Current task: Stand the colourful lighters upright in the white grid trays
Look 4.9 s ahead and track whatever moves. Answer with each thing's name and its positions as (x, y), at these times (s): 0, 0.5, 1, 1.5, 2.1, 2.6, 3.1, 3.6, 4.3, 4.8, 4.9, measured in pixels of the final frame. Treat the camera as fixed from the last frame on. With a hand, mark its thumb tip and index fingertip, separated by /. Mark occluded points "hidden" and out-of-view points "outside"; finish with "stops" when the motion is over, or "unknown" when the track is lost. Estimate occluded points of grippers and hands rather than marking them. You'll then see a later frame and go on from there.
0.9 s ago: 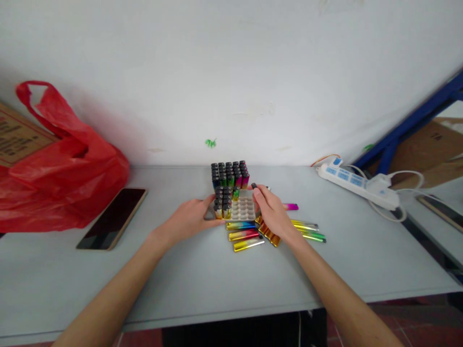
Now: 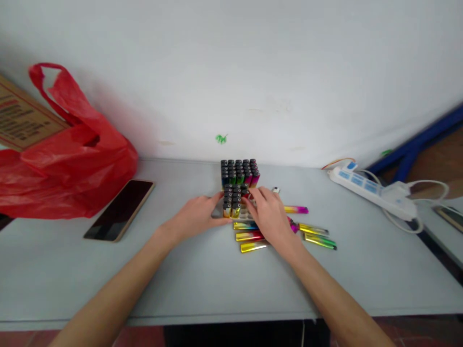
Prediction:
magenta and gold lighter: (295, 209) (295, 209) (295, 212) (298, 196) (285, 197) (288, 197) (282, 199) (269, 199) (247, 198) (243, 200) (243, 200)
right hand: (245, 200)/(245, 198) (293, 195)/(290, 189) (296, 210)/(292, 200) (292, 199)/(294, 196) (281, 185)/(275, 190) (273, 192)/(279, 206) (269, 196)/(275, 208) (260, 198)/(267, 211) (245, 202)/(248, 205) (252, 202)/(250, 199) (270, 195)/(261, 190)

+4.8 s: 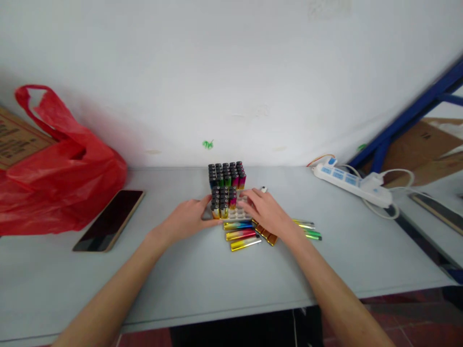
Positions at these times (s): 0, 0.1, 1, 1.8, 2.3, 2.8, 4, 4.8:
silver and gold lighter: (263, 191) (263, 191) (271, 191) (264, 197) (264, 197) (255, 199) (232, 205) (232, 205)
right hand: (240, 201)/(239, 199) (257, 193)/(249, 189) (270, 193)/(272, 190) (251, 192)/(264, 208) (252, 194)/(262, 209) (246, 198)/(251, 207) (246, 227)/(243, 221) (242, 223)/(241, 215)

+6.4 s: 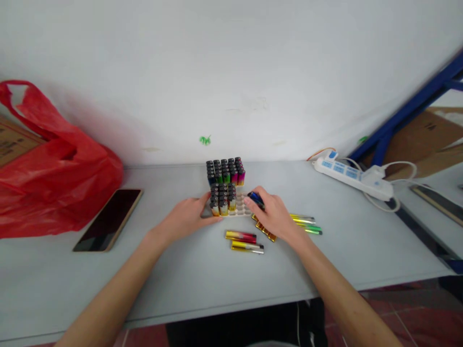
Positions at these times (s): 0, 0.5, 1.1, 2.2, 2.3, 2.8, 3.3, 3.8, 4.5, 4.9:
white grid tray: (231, 205) (232, 207) (232, 208) (233, 206) (234, 206) (230, 211) (230, 211) (230, 217) stops
blue and gold lighter: (257, 200) (239, 207) (230, 207) (225, 214) stops
red and gold lighter: (241, 236) (241, 236) (241, 236) (255, 213) (264, 205) (256, 190) (259, 195) (253, 194) (246, 199) (240, 201)
left hand: (223, 218)/(214, 201) (223, 218)/(214, 200) (223, 218)/(216, 198) (223, 218)/(214, 199) (223, 218)/(214, 199) (220, 221)/(213, 206) (219, 222)/(211, 210) (218, 226)/(212, 213) (223, 228)/(216, 207) (222, 225)/(215, 208)
right hand: (246, 200)/(249, 204) (239, 207)/(240, 212) (231, 213)/(241, 215) (261, 213)/(262, 207) (267, 200)/(265, 197) (242, 184)/(255, 199) (247, 190)/(260, 206) (244, 192)/(251, 202) (240, 200)/(245, 205) (237, 203)/(241, 205)

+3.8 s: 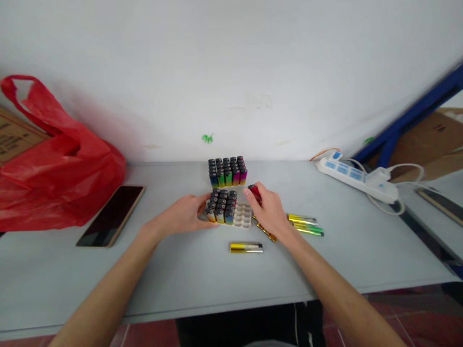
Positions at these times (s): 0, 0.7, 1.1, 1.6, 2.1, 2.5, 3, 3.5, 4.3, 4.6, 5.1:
red and gold lighter: (255, 193) (247, 198) (241, 199) (239, 192) (239, 192) (239, 192) (239, 192) (239, 192) (239, 192) hidden hidden
blue and gold lighter: hidden hidden hidden (261, 209) (265, 193) (265, 193) (265, 196) (263, 195) (244, 196) (240, 196) (238, 196)
left hand: (219, 224)/(213, 211) (224, 227)/(217, 205) (223, 224)/(216, 206) (222, 217)/(211, 206) (221, 216)/(211, 206) (222, 217)/(211, 205) (220, 216)/(212, 202) (221, 216)/(212, 202) stops
right hand: (245, 191)/(252, 201) (241, 199)/(246, 204) (239, 202)/(242, 203) (269, 203)/(262, 196) (269, 194)/(269, 190) (261, 180)/(258, 185) (253, 192)/(263, 205) (251, 191)/(257, 202) (243, 197)/(249, 206) (238, 199)/(245, 206) (259, 252)/(257, 247)

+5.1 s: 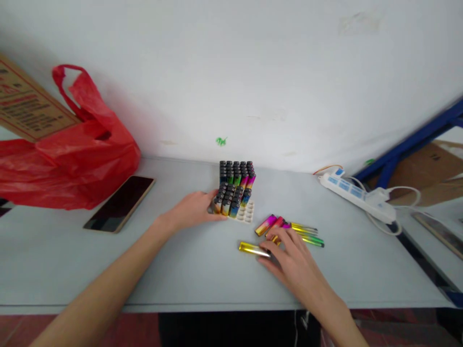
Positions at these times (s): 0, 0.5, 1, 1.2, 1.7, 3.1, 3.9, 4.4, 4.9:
silver and gold lighter: (255, 250) (274, 218) (263, 190) (271, 191) (268, 196) (244, 201) stops
red and gold lighter: (276, 227) (276, 227) (276, 227) (276, 227) (276, 227) (276, 227) (276, 227) (276, 226) (283, 203)
right hand: (260, 255)/(259, 249) (280, 211)/(276, 207) (255, 187)/(258, 198) (260, 187)/(270, 205) (259, 191)/(269, 207) (241, 205)/(247, 208) (283, 226)/(277, 216) (276, 224)/(273, 220) (281, 197)/(277, 192)

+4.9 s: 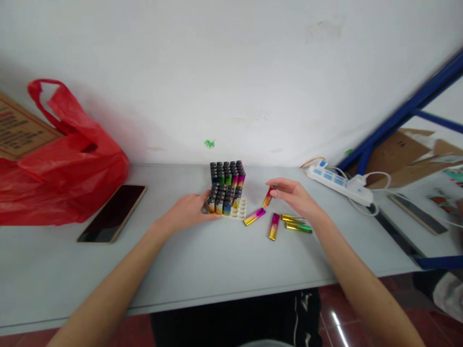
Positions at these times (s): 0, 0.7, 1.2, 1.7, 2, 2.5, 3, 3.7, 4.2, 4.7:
red and gold lighter: (269, 197) (254, 195) (256, 196) (253, 191) (249, 199) (241, 203) (236, 203) stops
magenta and gold lighter: (274, 227) (274, 227) (274, 227) (274, 227) (274, 227) (274, 227) (274, 227) (274, 227) (267, 225) (251, 205)
green and gold lighter: (299, 227) (299, 227) (299, 227) (299, 227) (299, 227) (299, 227) (296, 223) (293, 219) (272, 212) hidden
silver and gold lighter: (294, 219) (294, 219) (294, 219) (294, 219) (294, 219) (294, 219) (289, 216) (284, 213) (268, 204) (260, 200)
right hand: (269, 192)/(267, 187) (249, 184)/(255, 207) (251, 186)/(256, 207) (252, 186)/(244, 196) (243, 200)/(243, 201) (239, 205)/(241, 206) (248, 207)/(253, 210) (294, 223)/(289, 216) (267, 222)/(271, 219) (256, 214)/(253, 212)

